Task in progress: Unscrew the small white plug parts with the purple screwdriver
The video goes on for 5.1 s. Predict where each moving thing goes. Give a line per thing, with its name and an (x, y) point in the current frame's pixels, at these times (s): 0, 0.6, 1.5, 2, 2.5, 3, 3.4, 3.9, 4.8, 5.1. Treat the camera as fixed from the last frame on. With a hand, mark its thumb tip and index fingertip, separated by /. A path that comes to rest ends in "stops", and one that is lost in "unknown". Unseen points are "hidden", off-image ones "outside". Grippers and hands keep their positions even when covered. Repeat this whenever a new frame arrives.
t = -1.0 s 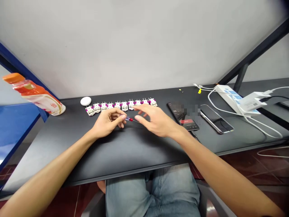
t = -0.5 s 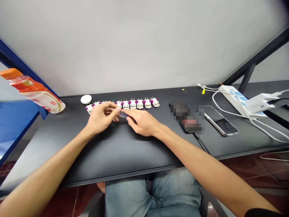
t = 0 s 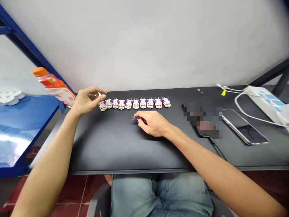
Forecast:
purple-handled screwdriver: (138, 118) (138, 115) (139, 113) (138, 115) (136, 117) (139, 114) stops
white and purple plug part: (103, 105) (102, 114) (135, 125) (135, 125) (134, 125) (135, 123) stops
left hand: (108, 96)/(105, 95) (105, 112)/(103, 109) (134, 129)/(135, 124) (135, 129)/(132, 123) (136, 128)/(131, 124) (137, 127)/(132, 121) (136, 125)/(134, 119) (135, 124)/(134, 120) (135, 125)/(136, 123) (135, 125)/(137, 122)
right hand: (137, 120)/(133, 120) (137, 117)/(133, 116) (135, 117)/(135, 105) (134, 119)/(133, 108) (132, 119)/(130, 113) (139, 114)/(130, 105) (140, 113)/(130, 102) (135, 117)/(130, 108) (138, 114)/(131, 103) (140, 113)/(132, 103)

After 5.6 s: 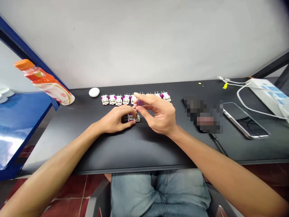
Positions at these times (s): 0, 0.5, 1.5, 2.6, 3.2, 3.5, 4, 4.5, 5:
right hand: (138, 108)/(131, 96) (137, 110)/(130, 98) (138, 109)/(131, 98) (134, 115)/(129, 104) (137, 111)/(130, 99) (138, 109)/(130, 97) (136, 111)/(130, 101) (139, 109)/(132, 96) (139, 109)/(132, 94)

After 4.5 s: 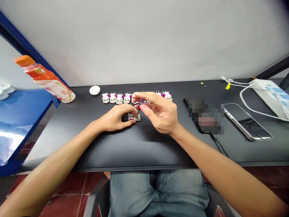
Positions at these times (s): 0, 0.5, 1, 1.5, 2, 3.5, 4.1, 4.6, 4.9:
purple-handled screwdriver: (140, 106) (140, 106) (140, 107) (143, 104) (150, 99) (138, 107) (140, 108) stops
white and purple plug part: (134, 117) (134, 116) (134, 117) (134, 117) (135, 117) (135, 120) (136, 122) stops
left hand: (134, 120)/(136, 118) (135, 121)/(136, 118) (135, 121)/(136, 117) (135, 120)/(135, 118) (133, 109)/(134, 110) (136, 123)/(132, 118) (137, 127)/(135, 121) stops
right hand: (140, 107)/(133, 94) (140, 108)/(133, 92) (139, 110)/(131, 99) (143, 106)/(136, 89) (152, 98)/(147, 80) (137, 109)/(129, 100) (138, 109)/(130, 98) (142, 106)/(132, 93) (140, 107)/(133, 96)

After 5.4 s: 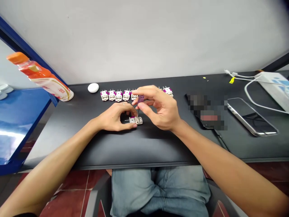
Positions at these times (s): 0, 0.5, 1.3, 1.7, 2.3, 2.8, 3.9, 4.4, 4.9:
right hand: (139, 104)/(129, 93) (138, 105)/(131, 95) (141, 104)/(130, 93) (138, 108)/(129, 97) (141, 103)/(130, 93) (137, 108)/(131, 100) (140, 104)/(131, 89) (137, 110)/(129, 101) (139, 106)/(129, 97)

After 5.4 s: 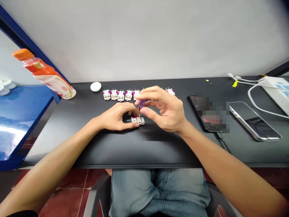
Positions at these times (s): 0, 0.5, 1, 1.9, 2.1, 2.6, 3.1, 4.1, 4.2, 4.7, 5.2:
purple-handled screwdriver: (141, 107) (143, 106) (144, 106) (143, 107) (144, 104) (144, 106) (143, 105) (146, 103) stops
left hand: (140, 125)/(136, 120) (141, 123)/(136, 120) (139, 125)/(138, 119) (139, 125)/(137, 120) (139, 125)/(138, 119) (139, 125)/(137, 120) (139, 126)/(138, 119) (139, 119)/(139, 119) (139, 120)/(139, 119) stops
right hand: (141, 110)/(135, 99) (142, 107)/(135, 98) (145, 105)/(136, 95) (141, 110)/(134, 99) (145, 104)/(135, 90) (141, 110)/(137, 99) (145, 105)/(135, 92) (146, 102)/(142, 89) (144, 103)/(139, 90) stops

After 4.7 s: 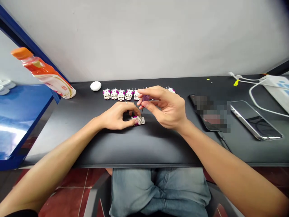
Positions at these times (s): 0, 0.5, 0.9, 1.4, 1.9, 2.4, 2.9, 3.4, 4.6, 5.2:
purple-handled screwdriver: (144, 103) (145, 102) (149, 96) (152, 97) (151, 99) (149, 99) (150, 99) (149, 99) (142, 111) (141, 109)
white and purple plug part: (139, 121) (139, 120) (137, 121) (139, 120) (114, 113) (96, 97) (99, 95) stops
white and purple plug part: (107, 94) (107, 94) (107, 94) (107, 94) (107, 94) (107, 94) (107, 94) (111, 99) (135, 125) (136, 123)
left hand: (139, 121)/(139, 119) (140, 121)/(139, 119) (137, 110)/(138, 111) (138, 124)/(136, 117) (117, 116)/(115, 110) (102, 98)/(95, 96) (104, 96)/(102, 90) (115, 105)/(110, 96) (134, 129)/(136, 122) (136, 127)/(134, 120)
right hand: (143, 104)/(137, 92) (144, 103)/(138, 91) (151, 95)/(150, 83) (150, 97)/(145, 82) (148, 98)/(144, 86) (147, 98)/(142, 87) (147, 98)/(142, 87) (146, 99)/(143, 84) (135, 114)/(138, 104) (138, 111)/(133, 100)

